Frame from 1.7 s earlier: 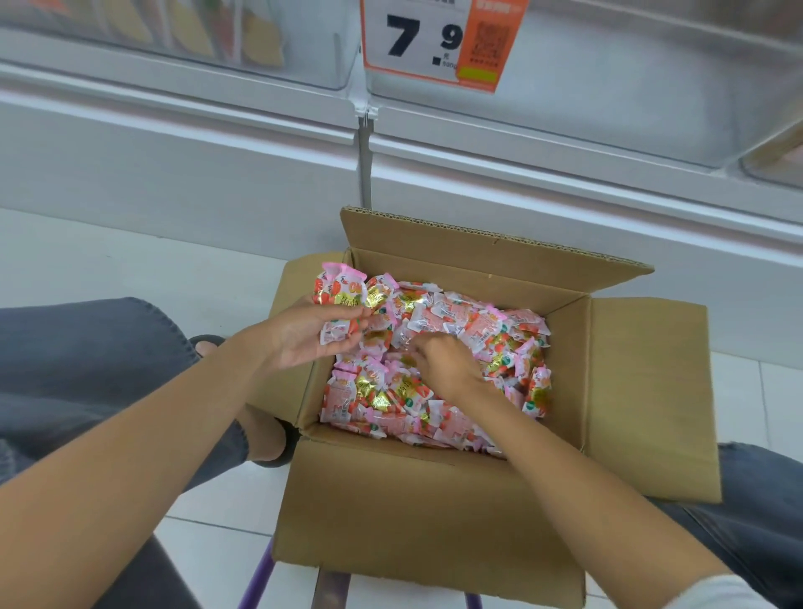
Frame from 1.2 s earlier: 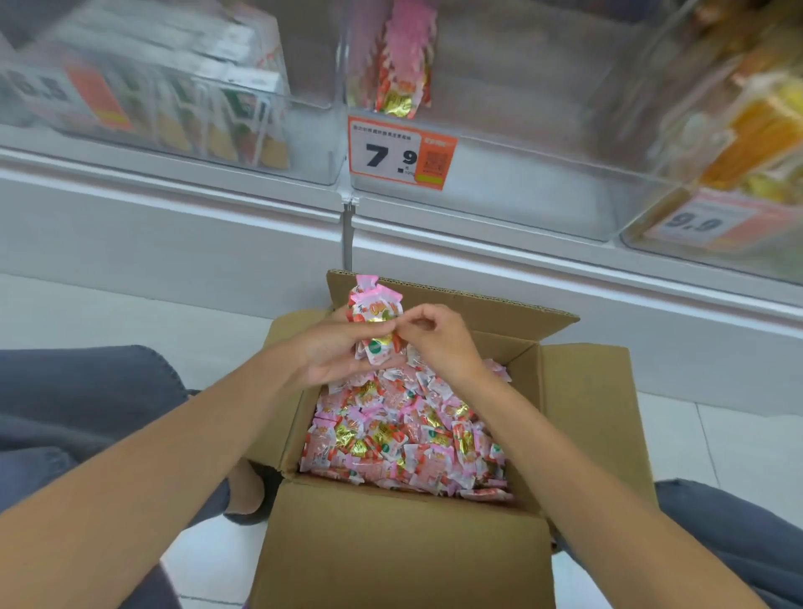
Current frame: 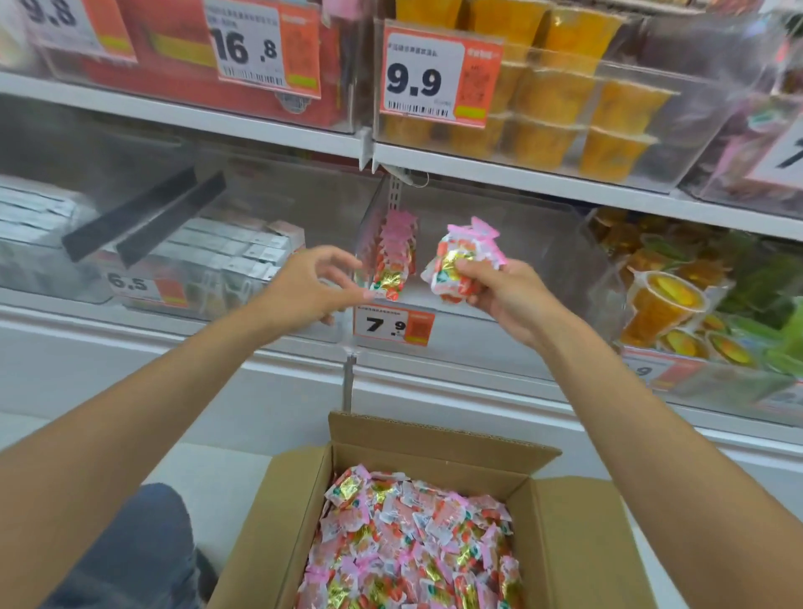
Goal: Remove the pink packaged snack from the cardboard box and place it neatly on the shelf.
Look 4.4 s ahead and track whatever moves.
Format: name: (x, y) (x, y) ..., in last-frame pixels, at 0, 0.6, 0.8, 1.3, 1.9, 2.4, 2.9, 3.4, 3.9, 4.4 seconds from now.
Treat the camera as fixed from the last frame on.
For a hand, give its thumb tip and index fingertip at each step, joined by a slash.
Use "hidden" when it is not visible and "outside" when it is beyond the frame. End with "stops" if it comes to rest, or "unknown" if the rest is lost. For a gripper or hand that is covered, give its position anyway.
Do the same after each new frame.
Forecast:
bunch of pink snack packets: (463, 261) (388, 290) (386, 292) (387, 283) (388, 284) (383, 285) (386, 276) stops
bunch of pink snack packets: hidden hidden hidden hidden hidden hidden hidden hidden (400, 542) (388, 508)
left hand: (378, 296)/(365, 267) (374, 267)/(345, 262) (373, 267)/(344, 265) (375, 265)/(342, 265) (370, 263)/(344, 264) (372, 266)/(342, 267) (404, 327)/(383, 331) (354, 531)/(354, 534) (398, 522)/(401, 533) (389, 544)/(381, 506)
right hand: (454, 268)/(452, 270) (380, 309)/(391, 296) (372, 307)/(386, 296) (377, 304)/(388, 285) (375, 313)/(378, 294) (378, 310)/(388, 276) (424, 314)/(419, 300) outside/(444, 606) (386, 553)/(384, 535) (395, 526)/(401, 513)

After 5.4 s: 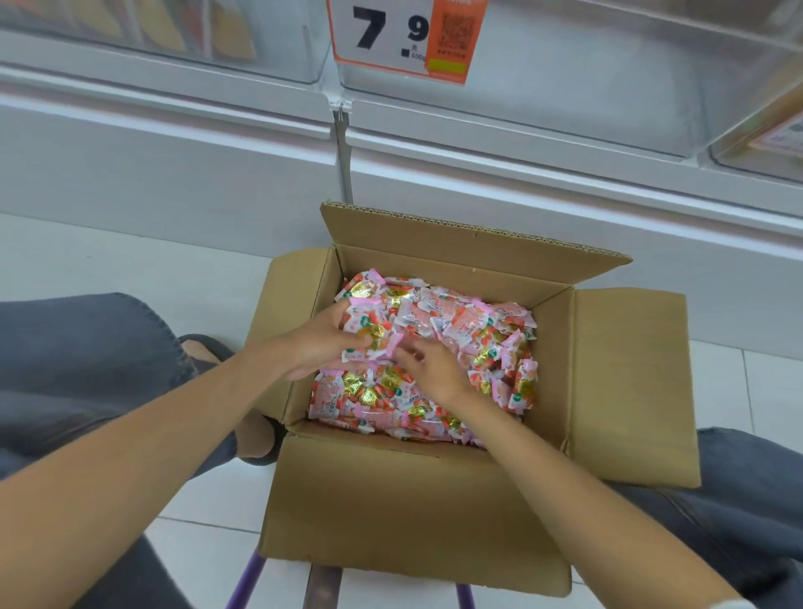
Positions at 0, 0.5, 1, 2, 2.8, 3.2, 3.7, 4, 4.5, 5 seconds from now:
bunch of pink snack packets: (366, 321) (355, 295) (373, 265) (415, 221) outside outside outside stops
left hand: (376, 342)/(371, 304) (368, 321)/(365, 291) (385, 299)/(392, 260) (414, 226)/(424, 223) outside outside outside outside outside outside
right hand: (393, 350)/(395, 353) (429, 315)/(437, 306) (416, 284)/(433, 280) (444, 240)/(447, 226) outside (407, 4)/outside (369, 44)/(399, 45) (396, 42)/(416, 21) (375, 57)/(382, 2) (374, 53)/(381, 10)

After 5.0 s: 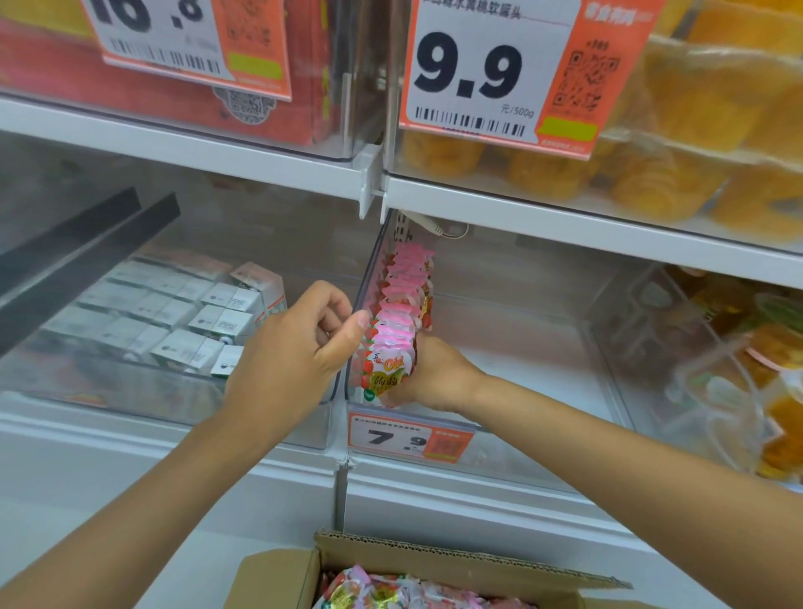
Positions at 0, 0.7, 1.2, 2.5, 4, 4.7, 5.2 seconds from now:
bunch of pink snack packets: (389, 363) (388, 362) (393, 362) hidden hidden hidden (400, 350)
left hand: (364, 316)/(349, 328) (364, 313)/(349, 328) (364, 313)/(348, 329) outside outside outside outside
right hand: (377, 407)/(381, 367) (389, 409)/(382, 359) (409, 408)/(399, 374) outside outside outside outside

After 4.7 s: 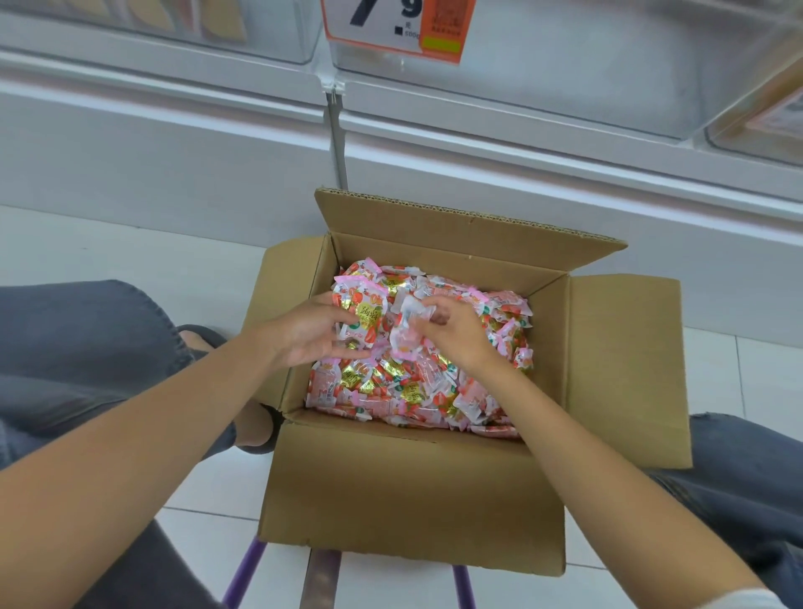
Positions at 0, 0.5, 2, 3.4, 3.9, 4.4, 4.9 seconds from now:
bunch of pink snack packets: (360, 310) (368, 286) outside outside outside stops
left hand: (364, 325)/(355, 296) (371, 299)/(382, 287) outside outside (393, 252)/(379, 248) (361, 325)/(358, 323) (391, 326)/(394, 326)
right hand: (412, 320)/(416, 308) (383, 306)/(379, 289) outside outside (438, 256)/(432, 248) (428, 369)/(430, 339) (414, 301)/(405, 302)

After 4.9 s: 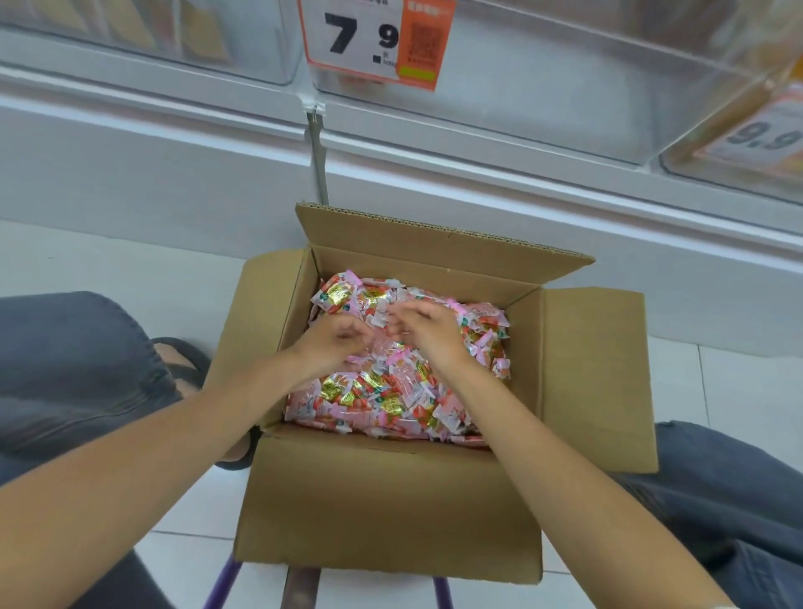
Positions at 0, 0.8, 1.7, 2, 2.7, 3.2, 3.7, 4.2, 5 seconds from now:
bunch of pink snack packets: (383, 334) (373, 340) (385, 283) (399, 190) outside outside outside stops
left hand: (371, 338)/(374, 339) (378, 356)/(369, 335) (393, 323)/(403, 293) (403, 237)/(410, 148) outside outside outside outside outside
right hand: (394, 313)/(385, 315) (382, 354)/(369, 345) (392, 282)/(394, 269) (398, 187)/(396, 163) outside outside (393, 38)/(373, 15) (383, 36)/(374, 15) outside

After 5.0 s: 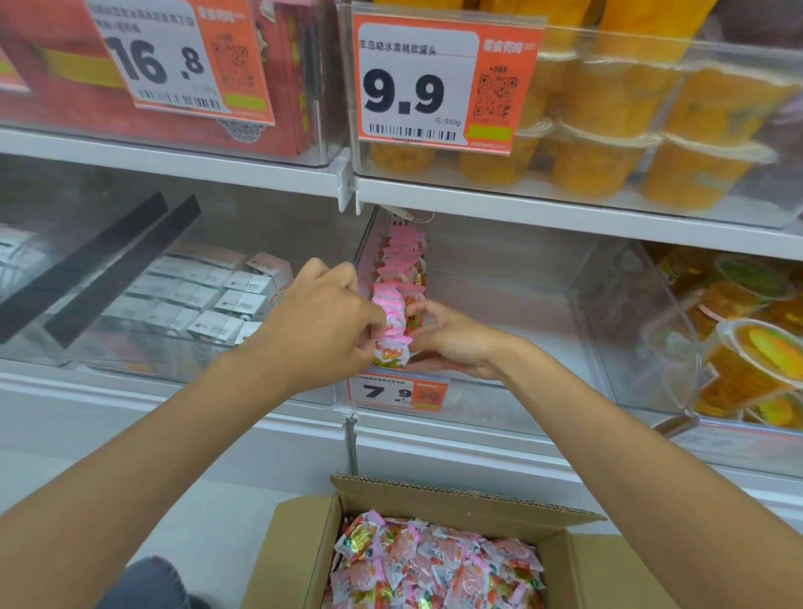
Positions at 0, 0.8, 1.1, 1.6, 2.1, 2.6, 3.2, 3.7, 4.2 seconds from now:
bunch of pink snack packets: (390, 348) (391, 342) (387, 348) (385, 353) (384, 353) (385, 351) (382, 333) (382, 333) hidden
left hand: (374, 340)/(377, 339) (393, 350)/(364, 365) (382, 358)/(381, 348) (376, 345)/(363, 261) (379, 346)/(361, 261) (379, 345)/(359, 262) (386, 341)/(374, 313) (371, 593)/(375, 587) outside/(433, 585)
right hand: (398, 351)/(397, 322) (399, 352)/(405, 316) (392, 349)/(389, 309) (399, 346)/(399, 354) (410, 361)/(401, 364) (416, 359)/(396, 321) (445, 346)/(425, 331) (478, 606)/(475, 566) (426, 599)/(428, 586)

